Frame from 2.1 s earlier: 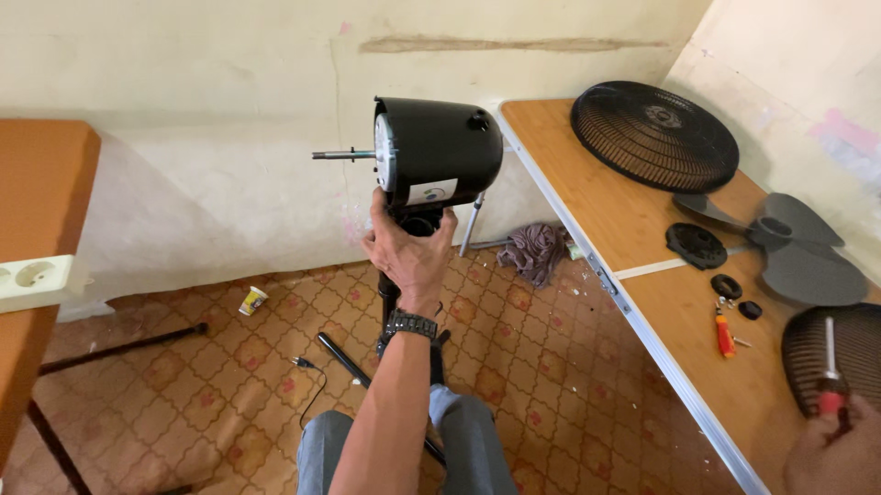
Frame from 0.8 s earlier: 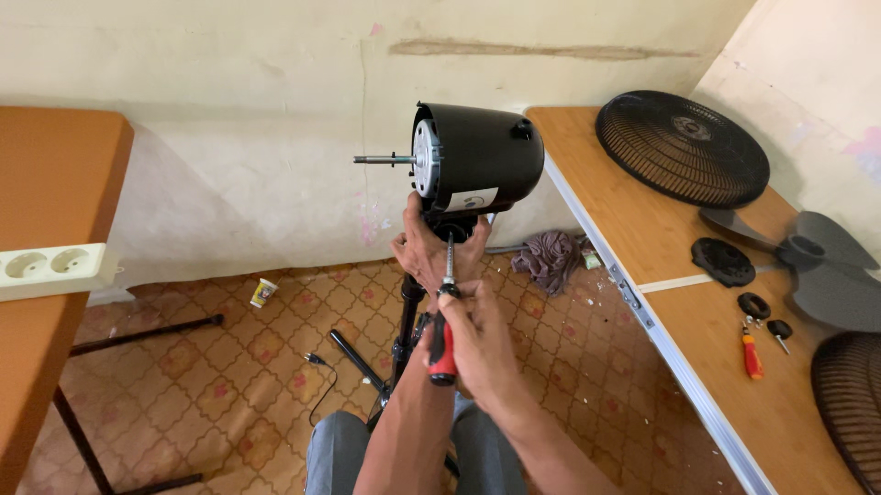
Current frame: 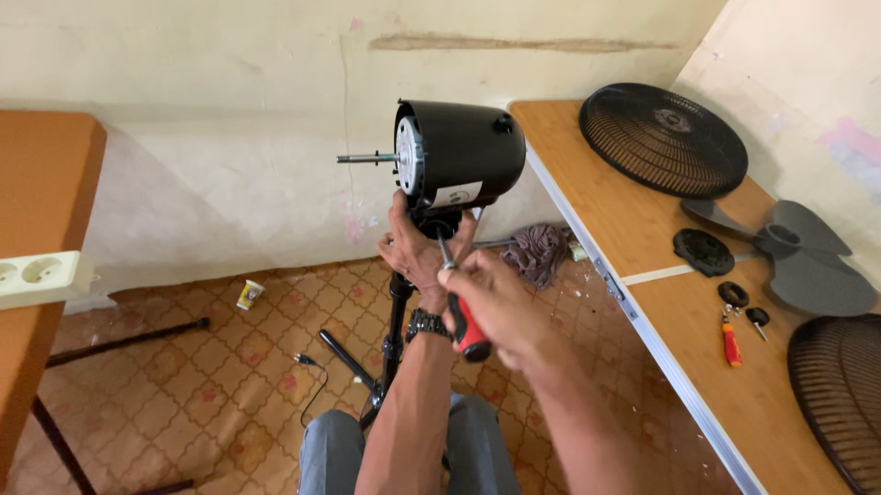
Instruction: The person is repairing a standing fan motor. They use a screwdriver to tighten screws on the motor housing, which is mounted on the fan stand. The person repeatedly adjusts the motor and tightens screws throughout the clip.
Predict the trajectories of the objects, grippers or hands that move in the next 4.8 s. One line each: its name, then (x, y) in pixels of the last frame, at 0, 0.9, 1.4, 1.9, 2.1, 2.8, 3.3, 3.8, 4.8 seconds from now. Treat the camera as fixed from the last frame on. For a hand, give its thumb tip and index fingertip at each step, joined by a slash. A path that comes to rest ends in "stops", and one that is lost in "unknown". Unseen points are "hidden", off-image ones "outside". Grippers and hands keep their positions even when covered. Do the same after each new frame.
black fan motor on stand: (456, 158) (453, 171) (447, 177) (462, 161) (463, 158) (477, 150) (484, 133) (490, 107) (489, 68)
large red and black screwdriver: (458, 297) (517, 125) (507, 140) (533, 135) (537, 139) (550, 141) (554, 120) (558, 99) (637, 222)
left hand: (465, 214)/(402, 191) (459, 221)/(399, 194) (459, 228)/(398, 197) (455, 216)/(400, 172) (456, 217)/(403, 169) (471, 209)/(410, 162) (475, 185)/(415, 141) (486, 158)/(431, 114) (483, 121)/(436, 78)
right hand: (441, 271)/(451, 276) (470, 162)/(490, 92) (446, 179)/(479, 129) (472, 158)/(506, 153) (478, 154)/(499, 135) (501, 138)/(514, 134) (508, 115)/(523, 121) (515, 85)/(529, 98) (648, 201)/(641, 208)

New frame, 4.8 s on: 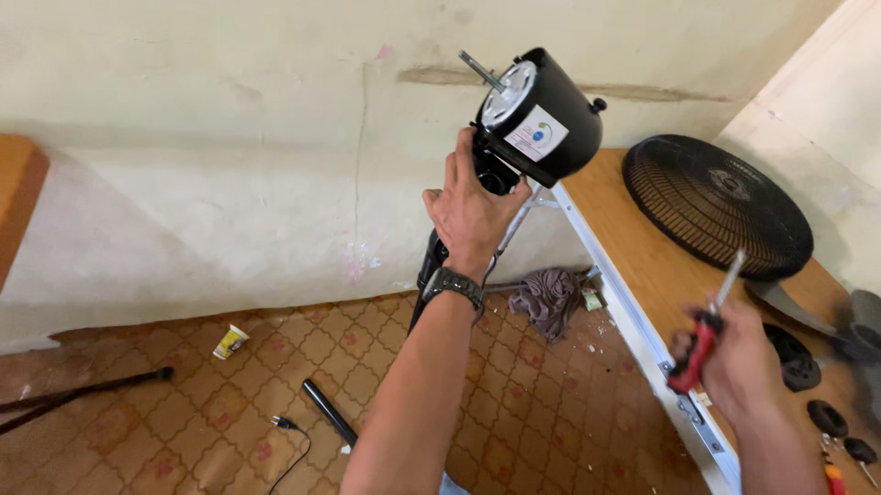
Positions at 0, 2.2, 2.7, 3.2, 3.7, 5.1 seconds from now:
black fan motor on stand: (541, 121) (532, 115) (537, 122) (527, 123) (521, 123) (504, 201)
left hand: (524, 185)/(471, 127) (520, 177)/(462, 130) (522, 183)/(467, 132) (518, 183)/(457, 136) (512, 186)/(448, 141) (492, 265)/(435, 218)

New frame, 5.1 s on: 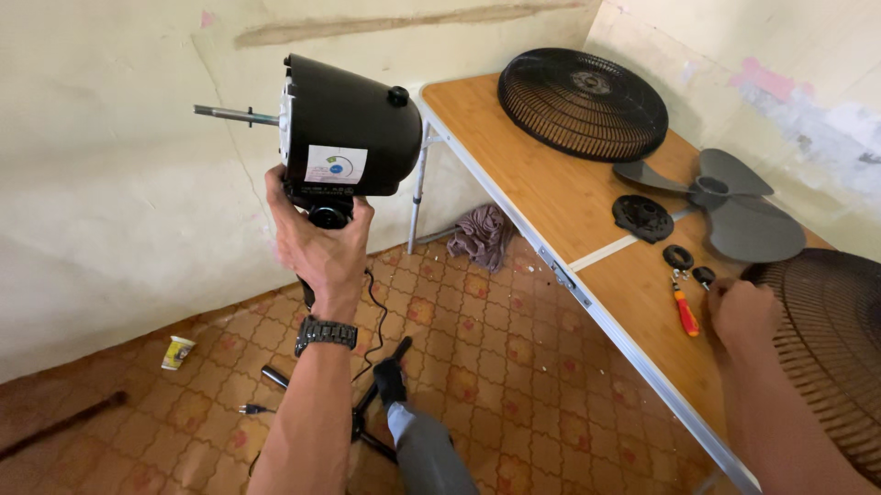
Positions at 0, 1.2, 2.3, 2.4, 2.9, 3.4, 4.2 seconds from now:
small silver screw: hidden (348, 267) (338, 239) (328, 240) hidden hidden hidden
right hand: (714, 288)/(718, 291) (341, 275)/(337, 263) (343, 249)/(332, 231) (336, 246)/(321, 228) (331, 247)/(321, 234) (337, 246)/(329, 233) (339, 246)/(336, 231)

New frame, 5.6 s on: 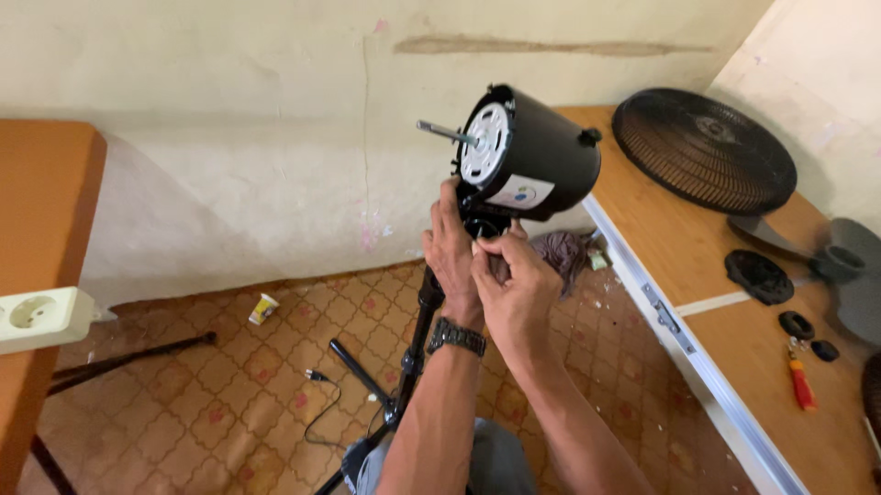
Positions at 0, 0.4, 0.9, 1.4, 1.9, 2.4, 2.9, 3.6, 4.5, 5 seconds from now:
black fan motor on stand: (527, 159) (529, 154) (522, 164) (524, 162) (522, 168) (523, 164) (504, 162) (519, 168) (521, 170) (522, 176)
left hand: (500, 218)/(447, 174) (498, 219)/(451, 177) (505, 224)/(447, 182) (502, 231)/(447, 185) (499, 224)/(445, 182) (499, 226)/(447, 182) (497, 222)/(438, 189) (485, 222)/(444, 183) stops

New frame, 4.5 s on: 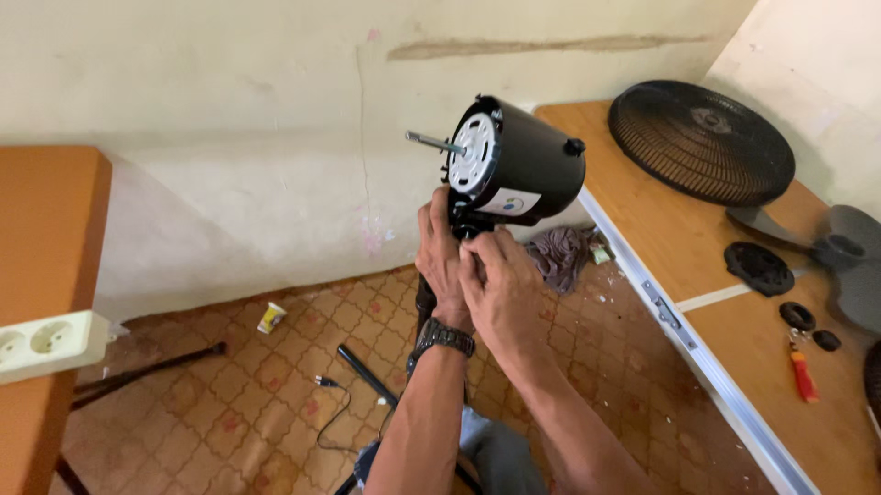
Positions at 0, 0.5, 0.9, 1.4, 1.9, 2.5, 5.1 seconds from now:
large red and black screwdriver: outside outside outside outside outside outside (481, 370)
left hand: (473, 222)/(437, 185) (478, 224)/(440, 188) (479, 225)/(436, 186) (483, 223)/(434, 185) (493, 234)/(433, 193) stops
right hand: (461, 252)/(469, 248) (465, 256)/(474, 252) (458, 257)/(476, 256) (461, 246)/(474, 252) (515, 285)/(531, 290) (859, 482)/outside (484, 335)/(441, 354)

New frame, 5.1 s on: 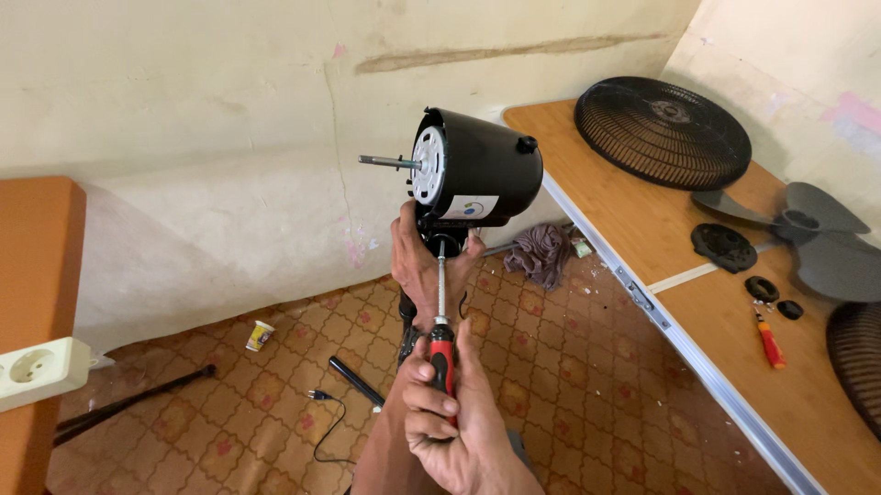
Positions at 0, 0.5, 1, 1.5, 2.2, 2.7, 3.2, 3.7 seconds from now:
large red and black screwdriver: (442, 340) (443, 346) (444, 346) (444, 350) (443, 353) (442, 360) (440, 365) (424, 371)

